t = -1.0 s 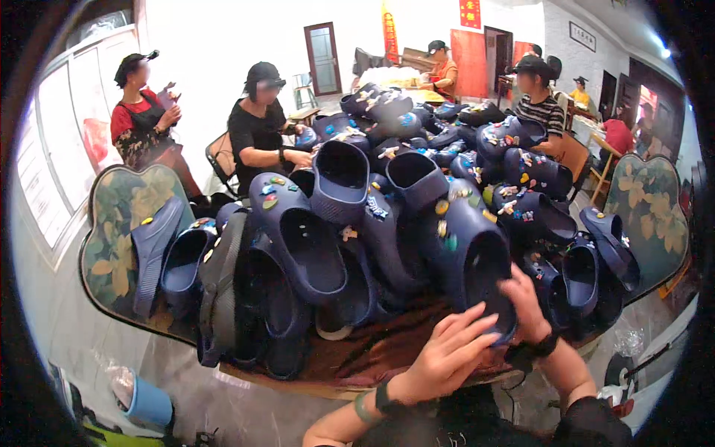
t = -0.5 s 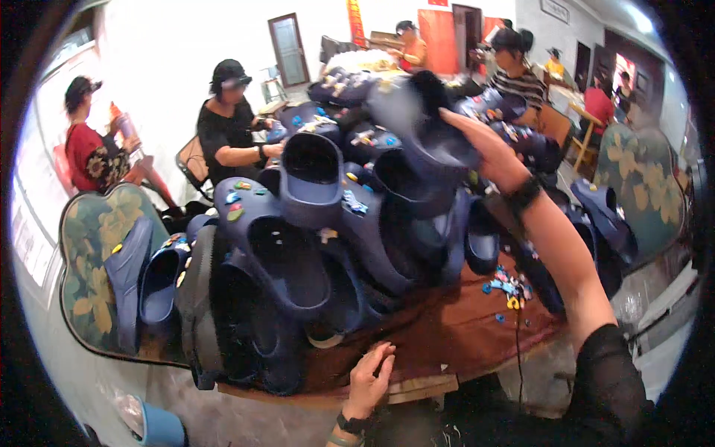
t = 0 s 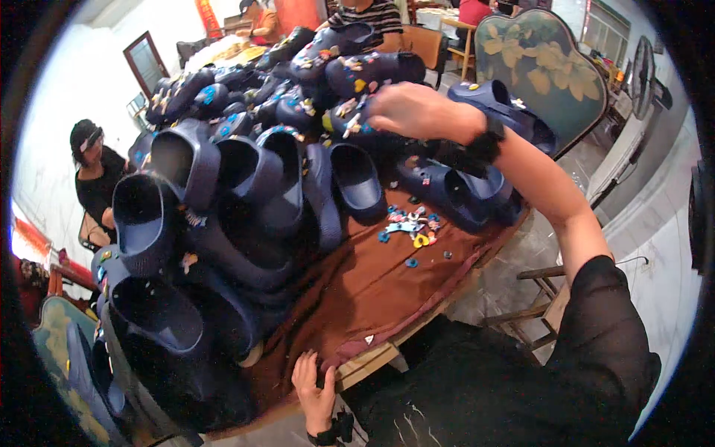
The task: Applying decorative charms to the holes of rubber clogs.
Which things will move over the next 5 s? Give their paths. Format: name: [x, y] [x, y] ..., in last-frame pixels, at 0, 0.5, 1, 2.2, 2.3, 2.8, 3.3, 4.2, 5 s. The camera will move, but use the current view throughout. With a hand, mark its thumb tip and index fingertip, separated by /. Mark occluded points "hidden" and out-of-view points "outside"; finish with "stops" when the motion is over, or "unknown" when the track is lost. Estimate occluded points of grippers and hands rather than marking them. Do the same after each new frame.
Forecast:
navy clog with white charms: [487, 104] [487, 104] [491, 104] [399, 295] [393, 300] [360, 317] [366, 305] [366, 305] [342, 355]
left hand: [330, 370]/[312, 355] [320, 359]/[307, 350] [323, 357]/[315, 347] [399, 336]/[368, 303] [385, 337]/[349, 309] [328, 360]/[319, 326] [335, 374]/[328, 357] [342, 365]/[323, 346] [392, 343]/[374, 346]
right hand: [369, 127]/[379, 121] [482, 159]/[493, 159] [496, 135]/[499, 110] [454, 350]/[438, 346] [435, 374]/[410, 362] [417, 274]/[409, 271] [426, 316]/[418, 308] [407, 305]/[399, 279] [338, 320]/[340, 309]

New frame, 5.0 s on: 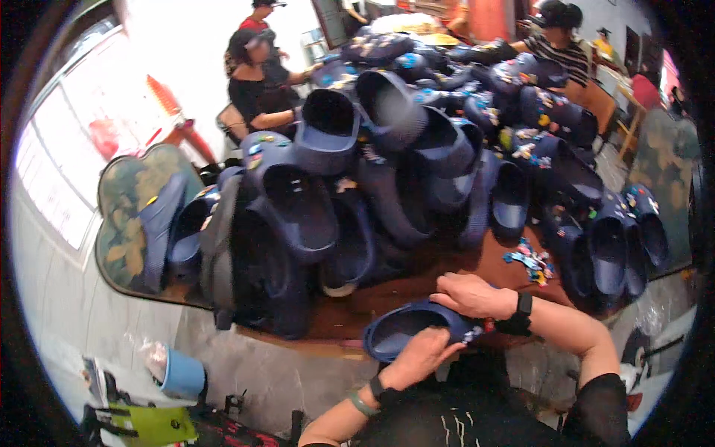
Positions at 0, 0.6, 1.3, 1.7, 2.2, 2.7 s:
navy clog with white charms: [422, 329] [447, 298] [457, 318] [457, 314] stops
red and yellow charm: [523, 258] [523, 258] hidden hidden [515, 270] hidden
left hand: [461, 346]/[445, 340] [439, 337]/[430, 310] [430, 333]/[431, 301] [425, 335]/[433, 296] [425, 329]/[433, 294] [423, 328]/[437, 292]
right hand: [435, 300]/[441, 293] [497, 240]/[498, 252] [459, 279]/[478, 265] [475, 277]/[479, 264] [502, 266]/[493, 269] [461, 265]/[481, 253]

